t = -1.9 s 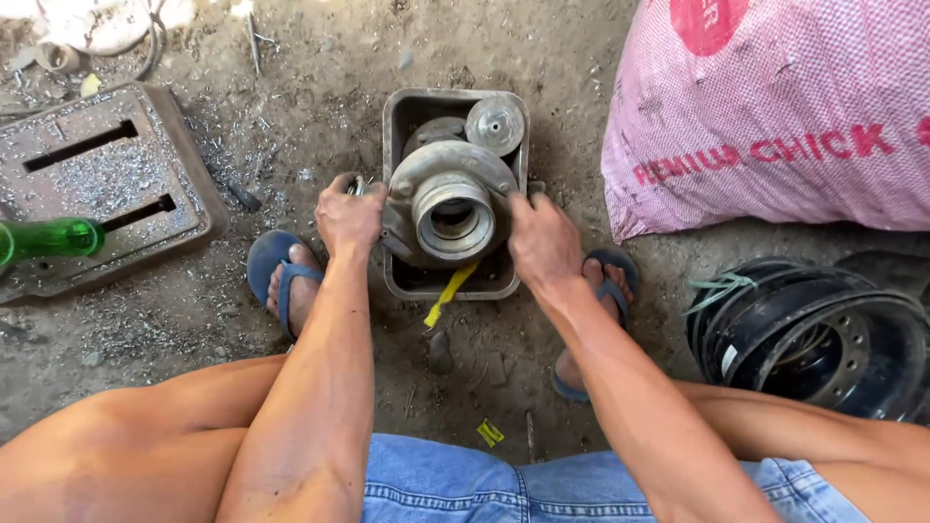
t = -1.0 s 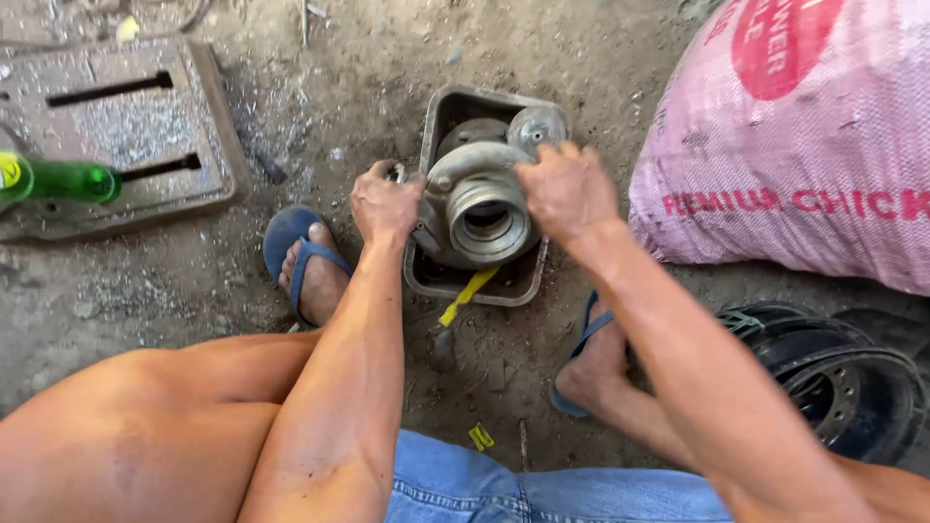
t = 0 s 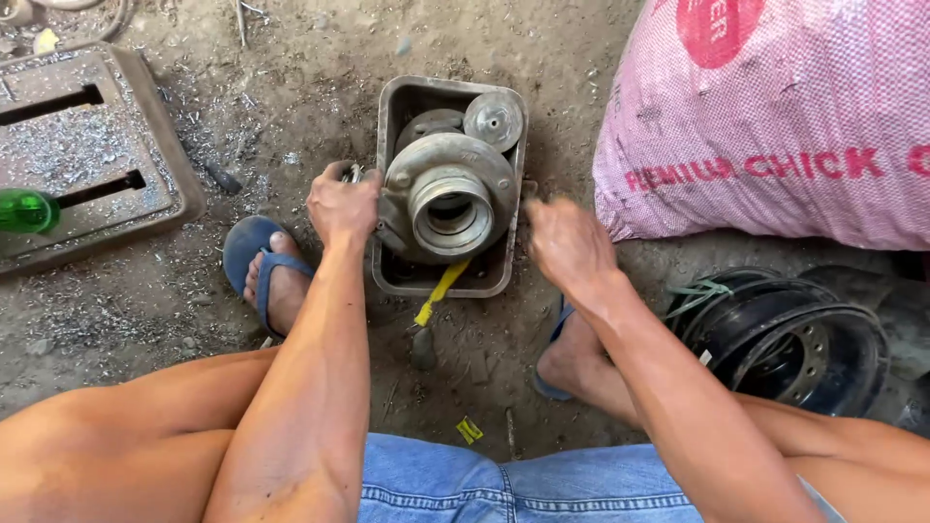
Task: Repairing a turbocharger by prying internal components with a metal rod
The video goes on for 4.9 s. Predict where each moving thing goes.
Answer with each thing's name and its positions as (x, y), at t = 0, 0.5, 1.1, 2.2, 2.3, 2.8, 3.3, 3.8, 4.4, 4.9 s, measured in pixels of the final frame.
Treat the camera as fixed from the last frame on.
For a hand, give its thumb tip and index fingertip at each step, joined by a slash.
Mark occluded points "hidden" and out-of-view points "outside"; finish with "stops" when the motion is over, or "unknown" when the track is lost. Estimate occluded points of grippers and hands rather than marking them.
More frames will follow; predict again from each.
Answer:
gray metal turbocharger housing: (445, 198) (445, 195) (452, 196) (508, 187) (503, 200) (488, 169) (470, 130) (456, 152) (441, 179) (465, 170)
long flat metal blade with red end: hidden hidden (530, 265) (598, 205) (593, 205) (594, 179) (577, 178) (573, 162) (680, 278) (634, 260)
left hand: (378, 177)/(360, 167) (377, 175)/(359, 165) (379, 183)/(359, 174) (516, 245)/(449, 184) (516, 205)/(420, 184) (487, 161)/(389, 149) (450, 116)/(377, 98) (465, 122)/(407, 113) (414, 130)/(388, 126) (433, 132)/(424, 140)
right hand: (534, 244)/(537, 235) (525, 224)/(521, 228) (533, 277)/(530, 276) (590, 213)/(594, 204) (589, 216)/(590, 205) (590, 186)/(589, 174) (564, 175)/(562, 157) (554, 164)/(545, 148) (542, 237)/(550, 228) (538, 231)/(515, 223)

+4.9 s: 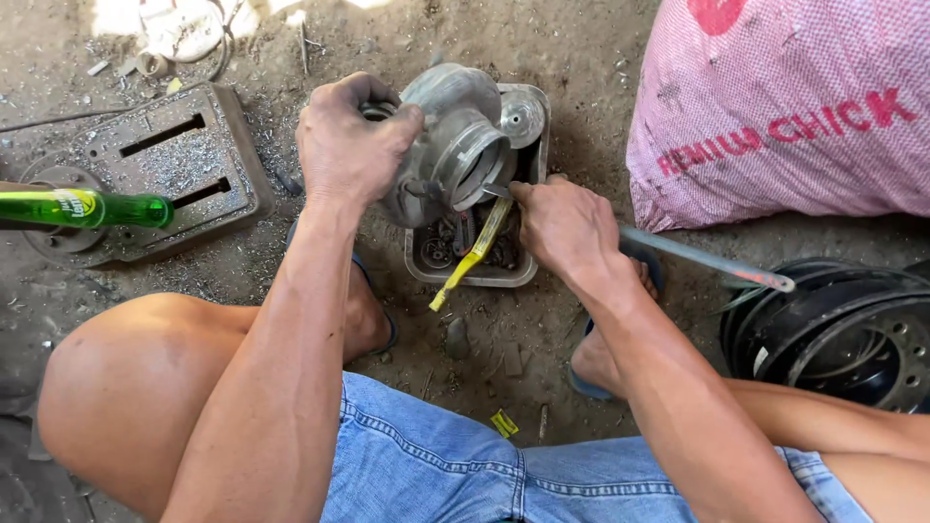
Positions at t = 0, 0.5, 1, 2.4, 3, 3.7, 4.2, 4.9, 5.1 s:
long flat metal blade with red end: (642, 238) (636, 242) (637, 247) (622, 257) (631, 250) (634, 244) (653, 221) (603, 224) (615, 215)
left hand: (412, 112)/(404, 120) (414, 117)/(404, 123) (415, 117)/(407, 122) (410, 123)/(405, 123) (390, 112)/(389, 118) (391, 110)/(392, 117) (403, 111)/(396, 119) (395, 129)/(390, 125) (393, 129)/(388, 124)
right hand: (542, 213)/(520, 207) (533, 200)/(510, 210) (538, 208)/(520, 230) (513, 227)/(497, 233) (538, 203)/(517, 213) (531, 202)/(516, 223) (552, 199)/(536, 226) (498, 226)/(492, 231) (500, 214)/(495, 222)

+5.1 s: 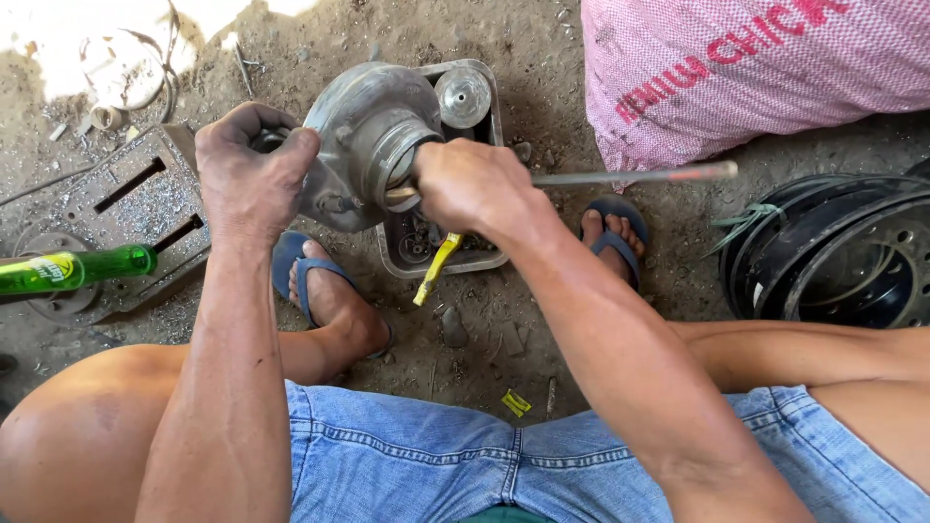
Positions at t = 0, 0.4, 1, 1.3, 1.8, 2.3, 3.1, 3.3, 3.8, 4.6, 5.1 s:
gray metal turbocharger housing: (368, 145) (364, 148) (350, 147) (347, 143) (346, 146) (349, 145) (354, 146) (350, 142) (354, 145) (358, 144) (353, 136)
long flat metal blade with red end: (561, 179) (563, 197) (565, 219) (502, 184) (460, 206) (465, 227) (466, 246) (458, 225) (464, 233) (512, 211) (517, 180)
left hand: (308, 138)/(304, 134) (297, 138)/(290, 135) (252, 115)/(247, 123) (265, 128)/(255, 131) (263, 133)/(254, 135) (266, 134)/(234, 132) (270, 141)/(256, 140) (268, 142)/(247, 138) (272, 140)/(253, 137) (289, 126)/(273, 126) (284, 116)/(280, 119)
right hand: (443, 200)/(442, 209) (437, 182)/(424, 180) (462, 159)/(450, 153) (422, 141)/(397, 126) (400, 156)/(372, 129) (399, 174)/(374, 143) (392, 190)/(374, 149) (395, 173)/(373, 139) (391, 175)/(370, 143) (441, 157)/(423, 131) (439, 131)/(420, 113)

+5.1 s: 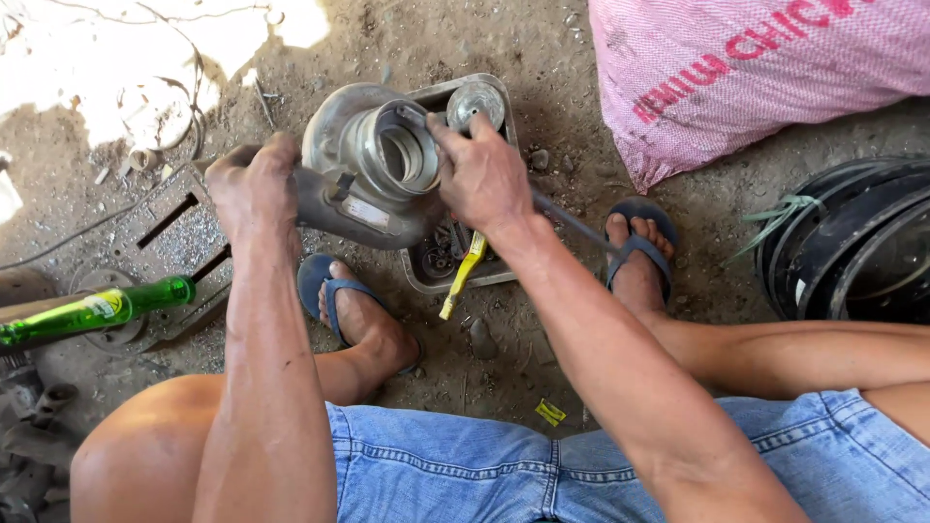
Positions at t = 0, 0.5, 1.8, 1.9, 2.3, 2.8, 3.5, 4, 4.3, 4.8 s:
gray metal turbocharger housing: (368, 166) (376, 166) (382, 174) (385, 175) (393, 177) (381, 172) (385, 169) (383, 162) (382, 161) (378, 168)
long flat metal blade with red end: (532, 195) (603, 186) (600, 190) (596, 206) (601, 203) (538, 229) (611, 207) (587, 189) (588, 194) (586, 222)
left hand: (301, 153)/(298, 155) (319, 137)/(320, 143) (352, 171)/(333, 177) (352, 175)/(335, 180) (351, 171)/(336, 181) (316, 186)/(315, 181) (341, 146)/(331, 142) (354, 138)/(350, 146) (359, 139)/(356, 145) (362, 147)/(352, 143)
right hand: (451, 153)/(431, 136) (507, 157)/(494, 172) (493, 192)/(493, 215) (491, 200)/(481, 228) (500, 204)/(487, 235) (442, 201)/(427, 207) (475, 165)/(457, 143) (454, 139)/(456, 140) (452, 152)/(453, 151) (467, 187)/(450, 167)

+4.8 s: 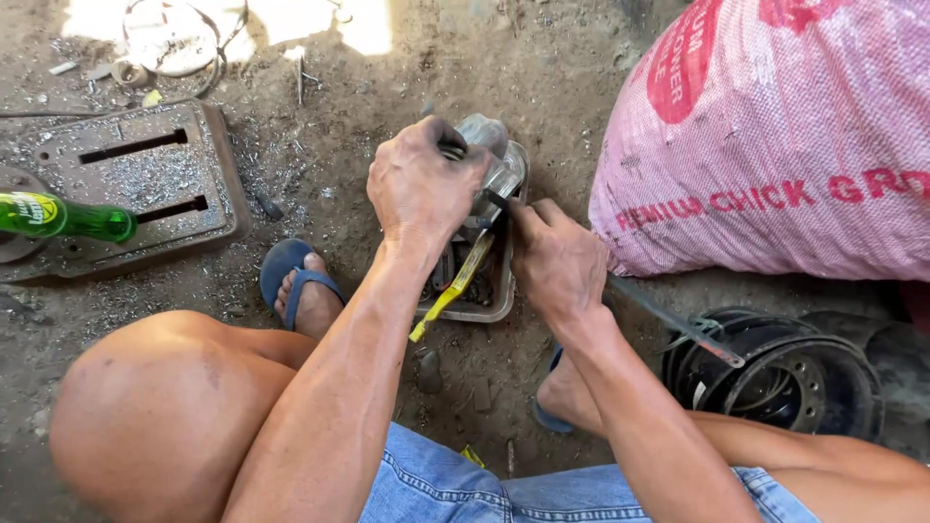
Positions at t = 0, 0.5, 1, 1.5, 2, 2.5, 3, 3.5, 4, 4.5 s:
gray metal turbocharger housing: (477, 180) (482, 171) (484, 172) (488, 176) (488, 174) (483, 173) (467, 169) (454, 173) (459, 174) (470, 176)
long flat metal blade with red end: (615, 280) (619, 282) (633, 277) (636, 281) (621, 287) (624, 275) (590, 280) (496, 215) (508, 218) (503, 190)
left hand: (475, 158)/(462, 152) (472, 154)/(459, 149) (470, 155)/(459, 155) (480, 166)/(467, 163) (477, 162)/(468, 159) (473, 155)/(461, 154) (456, 133)/(442, 129) (440, 117)/(424, 116) (480, 148)/(460, 111) (473, 139)/(473, 130)
right hand: (525, 223)/(515, 202) (531, 219)/(515, 199) (547, 215)/(526, 200) (548, 219)/(533, 201) (540, 232)/(521, 204) (533, 216)/(514, 202) (509, 228)/(491, 201) (488, 237)/(489, 207) (505, 212)/(507, 210) (491, 209)/(495, 222)

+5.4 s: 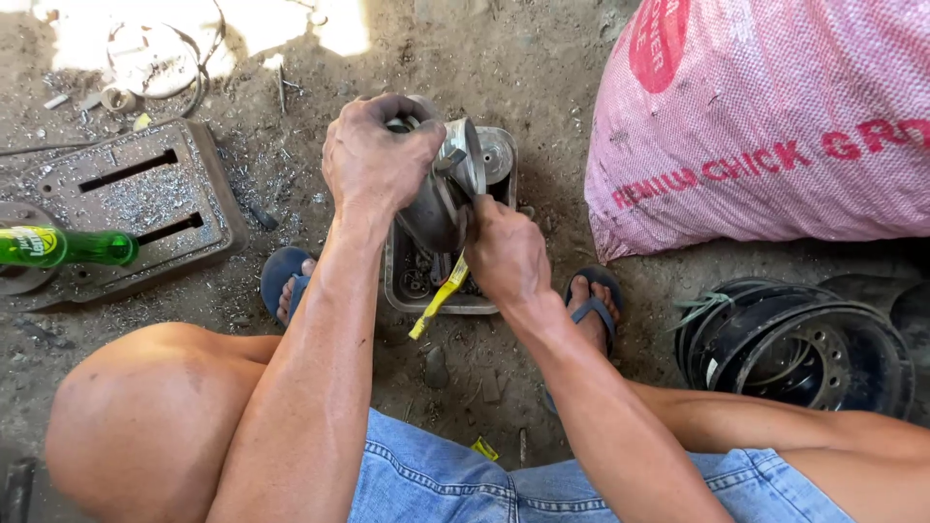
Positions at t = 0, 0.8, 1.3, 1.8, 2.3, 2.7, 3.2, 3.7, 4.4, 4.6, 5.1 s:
gray metal turbocharger housing: (436, 174) (437, 173) (440, 172) (434, 173) (435, 174) (437, 175) (434, 173) (433, 176) (439, 173) (445, 166) (458, 173)
long flat metal blade with red end: (481, 192) (480, 195) (482, 191) (477, 185) (478, 201) (479, 201) (479, 196) (485, 197) (477, 227) (509, 209) (621, 241)
left hand: (431, 130)/(430, 118) (429, 134)/(429, 124) (432, 136)/(428, 126) (431, 128)/(427, 114) (436, 121)/(432, 120) (438, 137)/(428, 132) (431, 135)/(426, 128) (427, 128)/(428, 114) (433, 124)/(426, 108) (423, 103)/(407, 97) (452, 115)/(448, 115)
right hand: (464, 210)/(478, 224) (479, 233)/(483, 223) (474, 218)/(473, 212) (472, 209)/(481, 219) (469, 218)/(476, 228) (473, 232)/(479, 229) (475, 226)/(478, 221) (474, 210)/(483, 212) (474, 227)/(482, 230) (504, 218)/(508, 203) (481, 222)/(512, 224)

